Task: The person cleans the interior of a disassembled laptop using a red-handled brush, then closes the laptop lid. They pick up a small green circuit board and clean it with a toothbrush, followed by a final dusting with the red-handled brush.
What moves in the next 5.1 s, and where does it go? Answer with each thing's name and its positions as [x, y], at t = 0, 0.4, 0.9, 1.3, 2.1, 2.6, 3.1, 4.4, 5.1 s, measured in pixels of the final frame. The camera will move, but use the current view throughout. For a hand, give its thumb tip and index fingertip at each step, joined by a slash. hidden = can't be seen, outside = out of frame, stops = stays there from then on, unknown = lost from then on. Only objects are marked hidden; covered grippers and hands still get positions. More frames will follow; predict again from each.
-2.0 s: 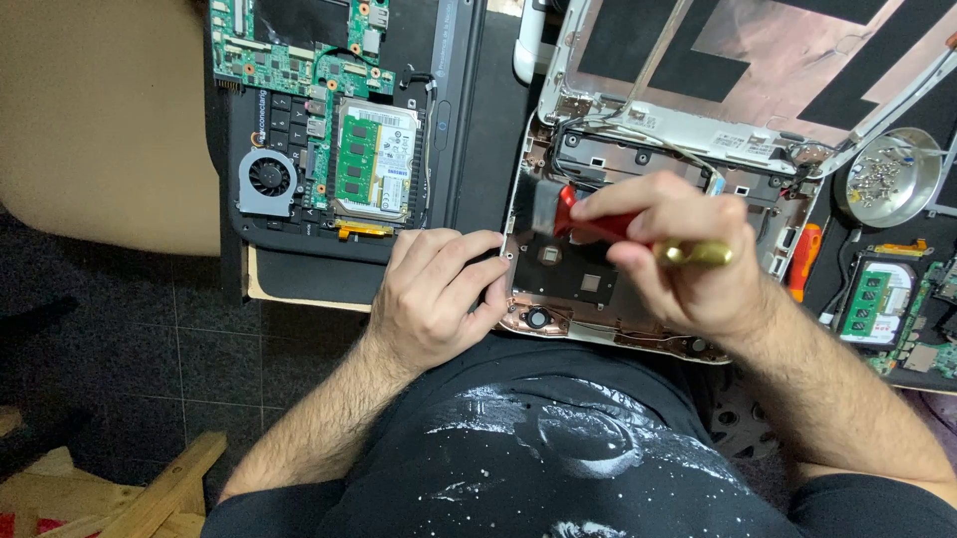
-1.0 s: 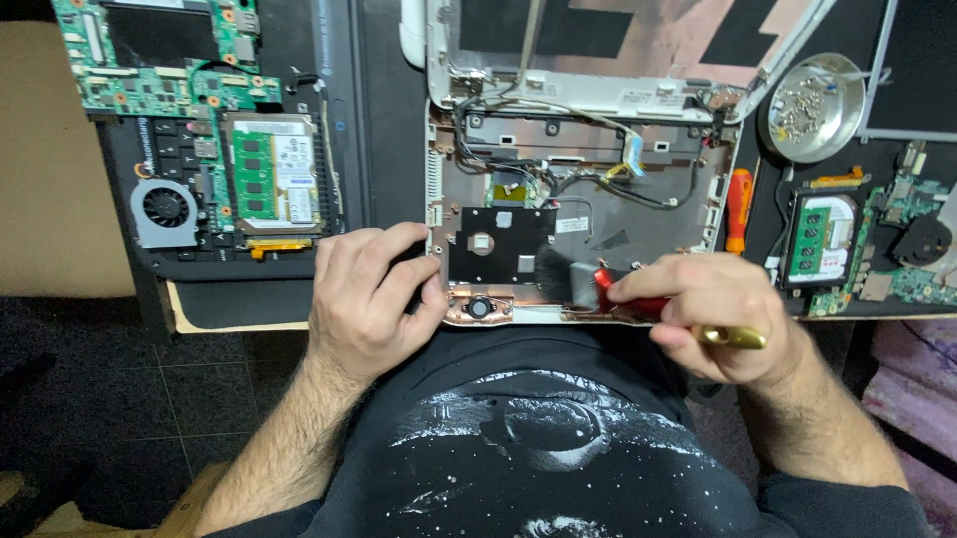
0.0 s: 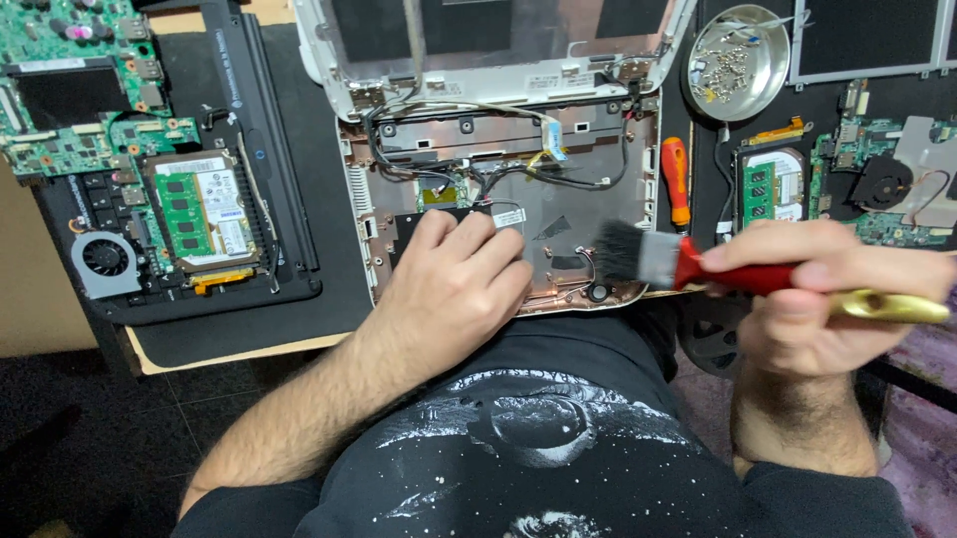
red-handled paintbrush: [733, 273] [592, 270] [577, 272] [685, 222] [637, 206] [663, 220] [660, 253] [665, 206] [681, 226]
left hand: [520, 251]/[500, 286] [516, 308]/[497, 300] [516, 313]/[493, 302] [516, 313]/[494, 302] [516, 313]/[497, 302] [517, 311]/[498, 301] [518, 312]/[496, 301] [512, 311]/[489, 300] [509, 314]/[489, 300]
right hand: [797, 295]/[739, 283] [604, 298]/[622, 312] [616, 301]/[616, 304] [714, 240]/[750, 222] [674, 242]/[693, 237] [679, 244]/[702, 248] [669, 264]/[702, 268] [663, 220]/[682, 222] [687, 213]/[719, 244]

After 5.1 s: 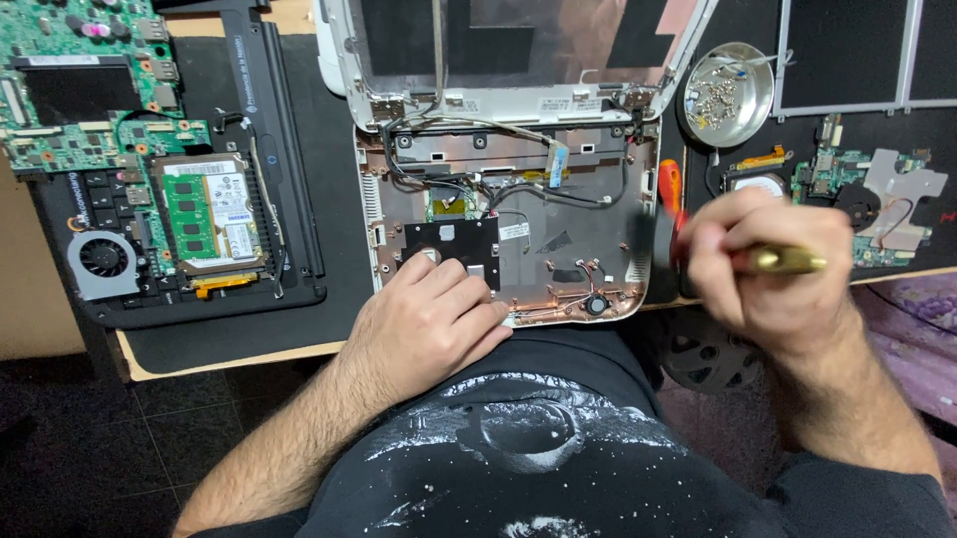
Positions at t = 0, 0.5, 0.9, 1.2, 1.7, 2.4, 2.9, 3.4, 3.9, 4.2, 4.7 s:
red-handled paintbrush: [682, 242] [713, 252] [685, 261] [720, 228] [681, 230] [678, 243] [668, 273] [687, 277] [804, 315] [693, 297] [812, 132]
left hand: [516, 322]/[496, 309] [551, 266]/[530, 278] [561, 170]/[555, 194] [542, 133]/[551, 171] [538, 131]/[548, 166] [535, 133]/[548, 171] [533, 134]/[547, 173] [544, 133]/[551, 166] [620, 219]/[601, 201] [610, 276]/[608, 261] [493, 138]/[482, 165]
right hand: [687, 231]/[716, 261] [725, 226]/[780, 233] [673, 277]/[733, 264] [700, 235]/[757, 244] [683, 246]/[714, 264] [687, 268]/[713, 289] [677, 312]/[712, 321] [688, 309]/[713, 329] [881, 337]/[877, 325] [705, 315]/[734, 313] [742, 204]/[779, 167]

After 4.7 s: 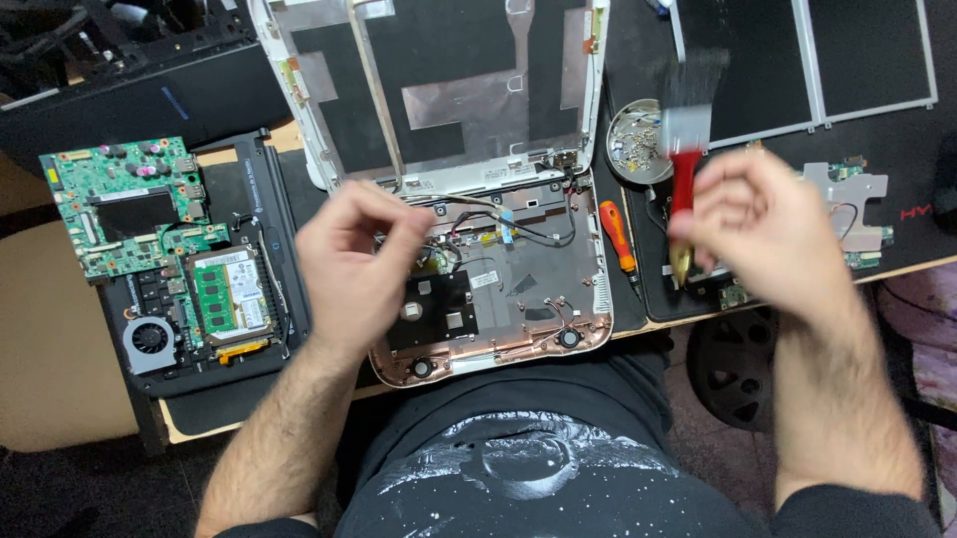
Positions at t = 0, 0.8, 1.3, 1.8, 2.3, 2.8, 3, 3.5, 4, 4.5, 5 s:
red-handled paintbrush: [685, 164] [612, 28] stops
white laptop shell with logo sticker: [471, 202] [470, 201] [471, 200] [467, 196] [488, 274] [486, 283] [484, 280] [501, 302] [491, 297] [481, 258] [514, 263]
left hand: [423, 207]/[418, 228] [261, 79]/[246, 34] [264, 75]/[253, 25] [215, 145]/[255, 62] [336, 381]/[350, 325] [407, 392]/[356, 316] [412, 389]/[355, 306] [398, 396]/[341, 313] [360, 330]/[387, 295] [399, 332]/[408, 288] [437, 308]/[437, 253]
right hand: [672, 229]/[695, 193] [655, 59]/[632, 37] [642, 72]/[625, 40] [644, 64]/outside [656, 344]/[688, 301] [612, 349]/[615, 340] [597, 344]/[608, 327] [610, 355]/[618, 284] [614, 321]/[602, 265] [566, 349]/[574, 269] [629, 313]/[618, 229]

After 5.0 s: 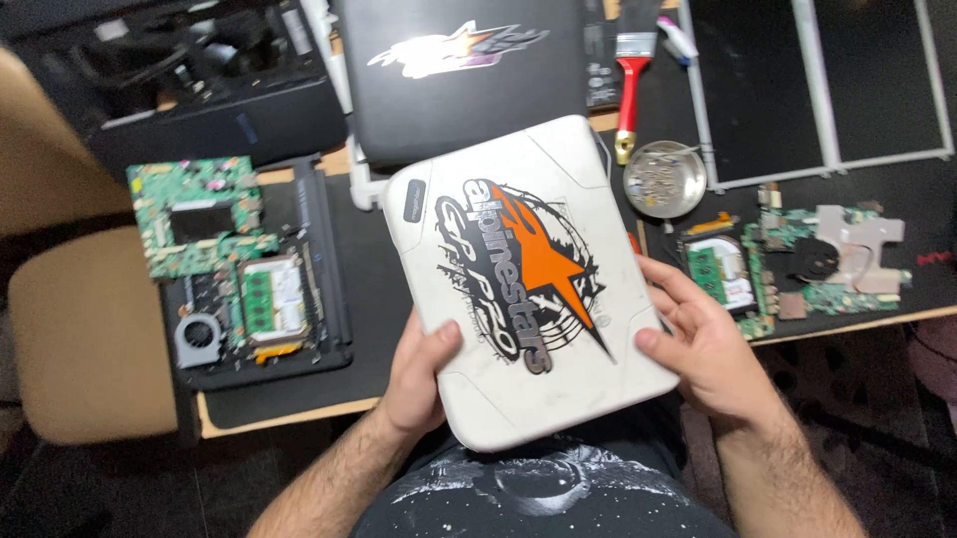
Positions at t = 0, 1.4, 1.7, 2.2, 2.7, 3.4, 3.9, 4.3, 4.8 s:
white laptop shell with logo sticker: [531, 284] [800, 111] [780, 104] [769, 90] [746, 87] [768, 71] stops
pink and white toothbrush: [673, 33] [673, 33] [673, 33] [673, 33] [673, 33] [673, 33] outside [708, 59] [569, 194]
left hand: [457, 319]/[459, 270] [674, 220]/[684, 123] [683, 219]/[693, 120] [704, 205]/[703, 110] [698, 185]/[686, 101] [663, 212]/[657, 180] [619, 230]/[614, 220] [629, 206]/[623, 177] [587, 197]/[575, 205]
right hand: [637, 335]/[630, 257] [915, 149]/[910, 92] [893, 130]/[884, 76] [872, 120]/[873, 62] [844, 115]/[870, 59] [664, 81]/[683, 47] [672, 50]/[678, 70] [758, 58]/[765, 65] [698, 64]/[691, 45]

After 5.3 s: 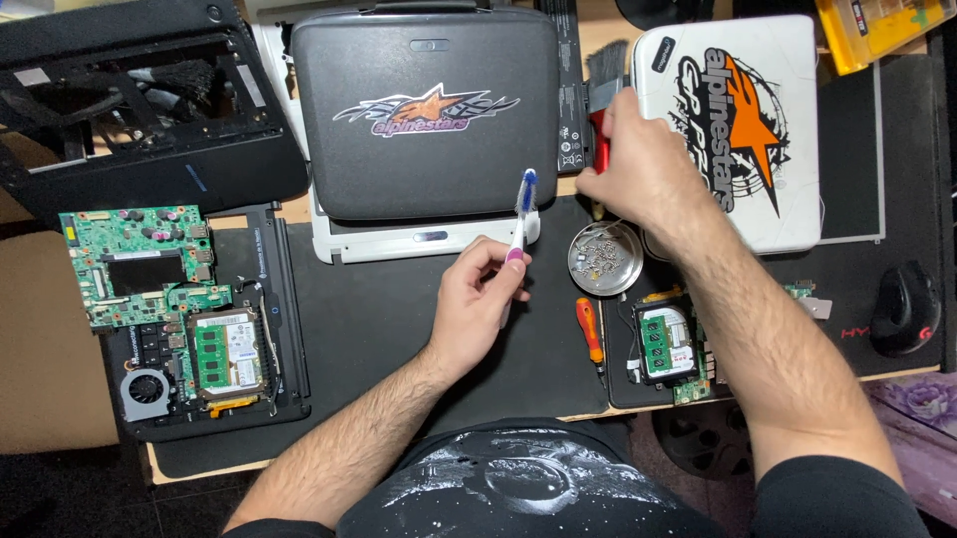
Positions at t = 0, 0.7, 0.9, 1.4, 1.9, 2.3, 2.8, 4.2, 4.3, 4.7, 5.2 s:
red-handled paintbrush: [603, 120] [536, 258] [525, 288] [522, 333] [544, 329] stops
pink and white toothbrush: [517, 242] [507, 270] [495, 294] [497, 334] [524, 333] [523, 327] [523, 327] [523, 327] [523, 327] [527, 311] [511, 331]
green circuit board with black patch: [142, 269] [142, 269] [142, 269] [142, 269] [142, 269] [142, 269] [142, 269] [467, 387] [475, 386] [471, 392] [464, 406]
left hand: [520, 262]/[526, 268] [516, 266]/[519, 258] [502, 291]/[505, 275] [500, 348]/[502, 305] [522, 368]/[530, 333] [411, 385]/[416, 382] [71, 274]/[43, 270] [484, 419]/[484, 324] [489, 417]/[497, 321] [493, 444]/[496, 342] [486, 455]/[497, 356]
right hand: [589, 179]/[606, 136] [540, 311]/[547, 278] [516, 331]/[535, 306] [520, 364]/[539, 335] [542, 354]/[532, 345] [442, 371]/[440, 376] [203, 297]/[209, 235] [502, 379]/[504, 325] [542, 364]/[539, 327] [516, 337]/[534, 332] [512, 338]/[513, 315]

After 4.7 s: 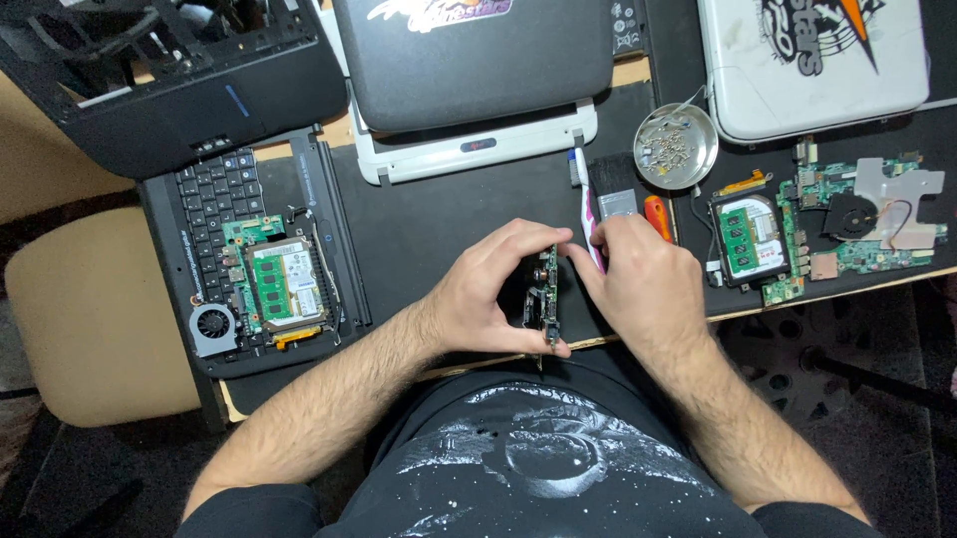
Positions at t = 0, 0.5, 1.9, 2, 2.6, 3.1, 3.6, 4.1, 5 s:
pink and white toothbrush: [589, 224] [574, 247] [596, 298] [595, 303] [616, 307] [608, 295] [606, 301] [617, 299] [613, 283]
left hand: [574, 349]/[568, 235] [569, 360]/[571, 249] [563, 347]/[568, 254] [563, 347]/[570, 255] [567, 346]/[576, 258] [568, 346]/[575, 255] [571, 342]/[577, 256] [570, 346]/[579, 259] [569, 333]/[572, 240]
right hand: [579, 254]/[600, 245] [576, 256]/[575, 227] [621, 306]/[605, 297] [622, 310]/[604, 301] [638, 315]/[629, 304] [627, 305]/[620, 295] [626, 307]/[613, 296] [632, 303]/[626, 297] [633, 293]/[621, 282]

